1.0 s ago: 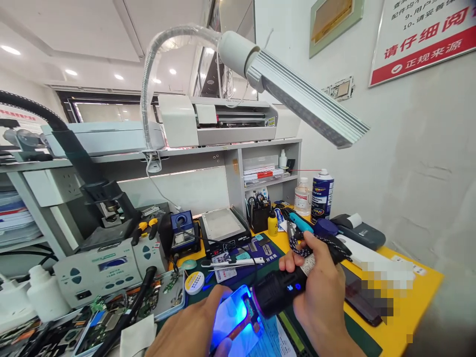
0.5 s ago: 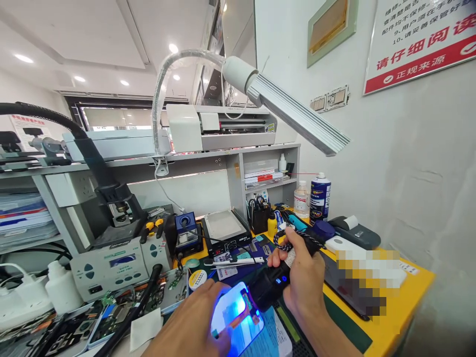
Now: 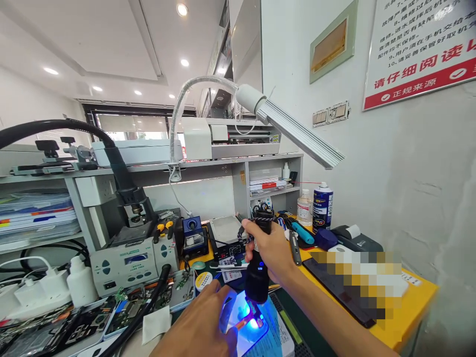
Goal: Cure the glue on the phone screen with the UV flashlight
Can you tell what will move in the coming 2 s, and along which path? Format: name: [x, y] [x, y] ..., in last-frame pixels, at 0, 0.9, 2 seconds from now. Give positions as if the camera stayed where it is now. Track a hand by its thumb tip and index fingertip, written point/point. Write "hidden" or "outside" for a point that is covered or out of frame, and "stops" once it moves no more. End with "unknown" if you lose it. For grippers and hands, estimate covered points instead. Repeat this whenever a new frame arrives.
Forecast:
left hand: [226, 333]/[229, 293] [246, 286]/[241, 266] [261, 285]/[241, 255]
right hand: [243, 219]/[246, 233] [243, 224]/[246, 240] [251, 265]/[242, 246]

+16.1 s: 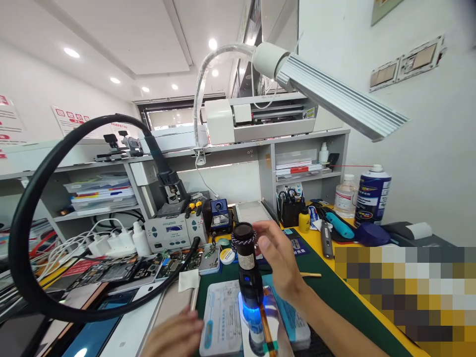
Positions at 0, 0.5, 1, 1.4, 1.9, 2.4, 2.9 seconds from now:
right hand: [261, 238]/[251, 231] [264, 225]/[251, 221] [242, 247]/[238, 236] [238, 248]/[236, 240] [237, 247]/[235, 237] stops

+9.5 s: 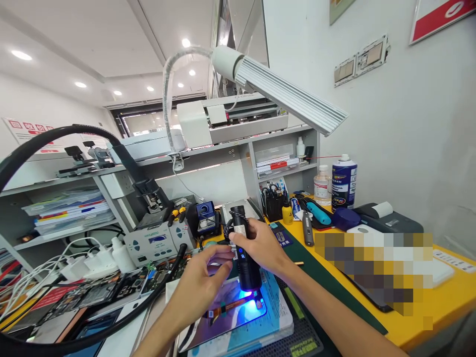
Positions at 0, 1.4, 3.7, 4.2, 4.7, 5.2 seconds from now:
black UV flashlight: [245, 250] [236, 256] hidden hidden [241, 256] [240, 251]
left hand: [233, 260]/[235, 254] [249, 266]/[243, 253] unknown
right hand: [231, 234]/[234, 233] [223, 247]/[219, 237] unknown

